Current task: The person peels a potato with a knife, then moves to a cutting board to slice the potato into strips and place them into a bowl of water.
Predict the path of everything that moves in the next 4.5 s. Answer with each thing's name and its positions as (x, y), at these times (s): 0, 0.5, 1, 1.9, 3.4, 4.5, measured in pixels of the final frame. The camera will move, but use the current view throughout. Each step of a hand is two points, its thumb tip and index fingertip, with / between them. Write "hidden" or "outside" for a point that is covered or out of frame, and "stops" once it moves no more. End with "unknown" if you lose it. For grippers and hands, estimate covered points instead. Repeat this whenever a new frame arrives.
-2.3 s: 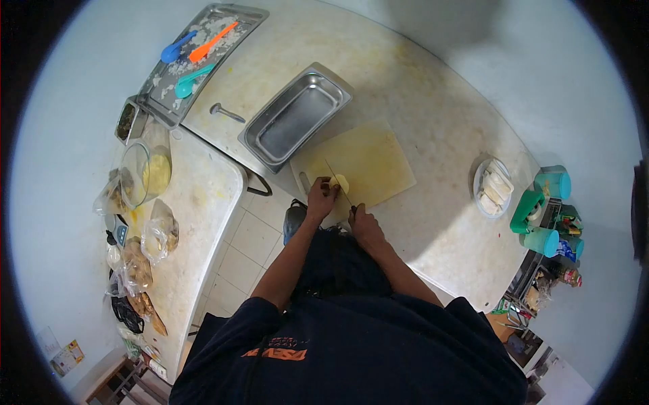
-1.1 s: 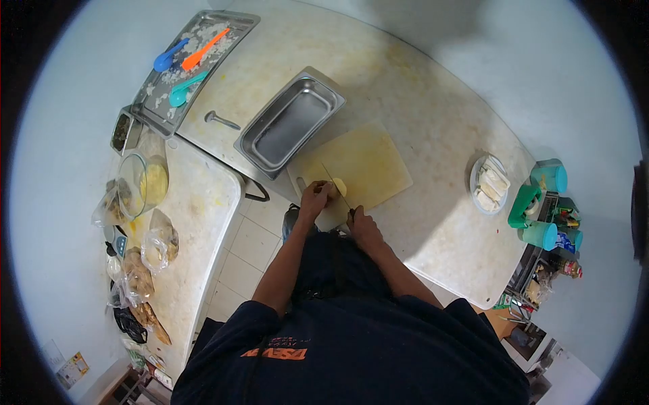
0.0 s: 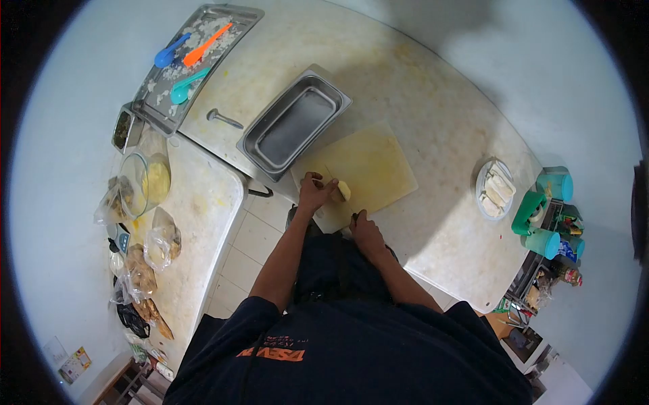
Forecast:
left hand: (336, 182)/(319, 178) (338, 182)/(318, 177) (334, 179)/(314, 173) (338, 195)/(329, 184) stops

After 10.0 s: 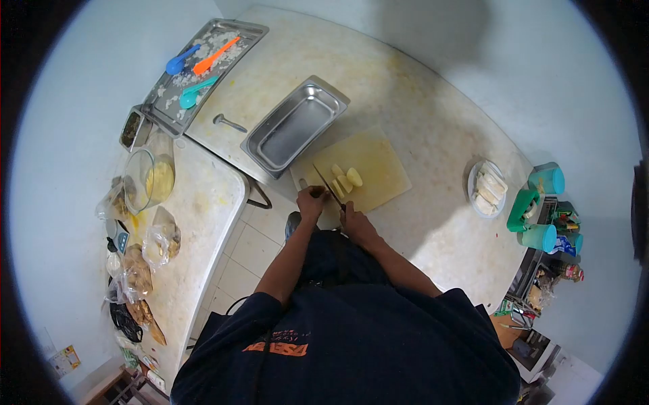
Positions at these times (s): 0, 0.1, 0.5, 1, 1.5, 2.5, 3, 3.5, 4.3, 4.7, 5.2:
kitchen knife with black handle: (332, 191) (333, 191) (343, 185) (341, 185) (338, 187) (335, 198) stops

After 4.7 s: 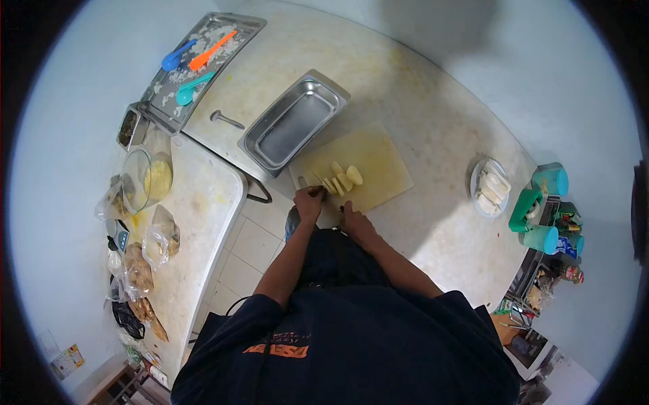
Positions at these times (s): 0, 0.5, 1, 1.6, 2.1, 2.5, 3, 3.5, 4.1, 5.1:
kitchen knife with black handle: (332, 195) (330, 196) (338, 190) (344, 200) (341, 197) (341, 188) (334, 189) (339, 180) (343, 172) (309, 152)
clear glass bowl of potato strips: (147, 179) (147, 179) (147, 179) (147, 179) (147, 179) (147, 179) (147, 179) (147, 179) (144, 179) (160, 164)
peeled potato: (324, 188) (322, 192) (326, 187) (327, 183) (322, 181) (300, 175) (135, 187) hidden hidden hidden
left hand: (322, 190)/(320, 187) (321, 192)/(319, 188) (321, 190)/(319, 186) (329, 187)/(320, 186) (326, 184)/(320, 184) (295, 176)/(300, 175) (137, 184)/(141, 188) (251, 164)/(253, 160) (139, 201)/(151, 204) (161, 193)/(163, 187)
right hand: (341, 215)/(348, 207) (340, 218)/(348, 210) (348, 211)/(356, 208) (352, 219)/(358, 216) (349, 216)/(356, 215) (346, 208)/(351, 209) (340, 209)/(346, 211) (343, 203)/(349, 205) (342, 198)/(346, 203) (300, 177)/(305, 183)

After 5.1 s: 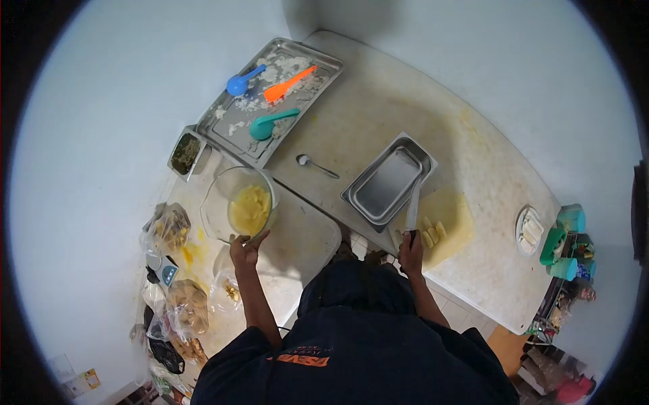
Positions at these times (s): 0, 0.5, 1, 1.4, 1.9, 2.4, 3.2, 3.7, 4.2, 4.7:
kitchen knife with black handle: (413, 211) (440, 236) (443, 257) (441, 252) (461, 246) (452, 243) (431, 251) stops
clear glass bowl of potato strips: (240, 205) (323, 139) (346, 128) stops
left hand: (246, 238)/(242, 230) (309, 168)/(309, 161) (331, 153)/(330, 151) (341, 158)/(326, 152) (432, 246)/(439, 236) (424, 251)/(423, 242) (425, 248)/(422, 240) stops
right hand: (406, 233)/(407, 238) (427, 255)/(424, 259) (432, 273)/(430, 278) (441, 269)/(446, 273) (461, 265)/(464, 268) (456, 263)/(459, 263) (438, 268)/(443, 263) (438, 268)/(442, 263) (438, 268)/(442, 260) (436, 265)/(441, 257)

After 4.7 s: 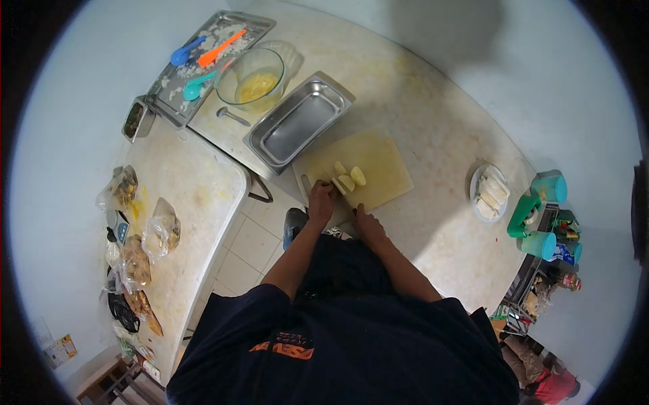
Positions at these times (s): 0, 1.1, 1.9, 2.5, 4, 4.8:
kitchen knife with black handle: (345, 198) (341, 203) (341, 198) (349, 205) (343, 203) (303, 114)
potato slice: (339, 186) (336, 186) (334, 186) (335, 183) (329, 176) (248, 88)
left hand: (333, 191)/(333, 186) (332, 207)/(334, 198) (331, 208)/(334, 196) (335, 190)/(327, 180) (331, 183)/(325, 175) (251, 81)/(252, 84)
right hand: (354, 218)/(362, 209) (348, 224)/(355, 216) (350, 219)/(358, 213) (356, 220)/(360, 222) (348, 219)/(354, 215) (311, 142)/(317, 142)

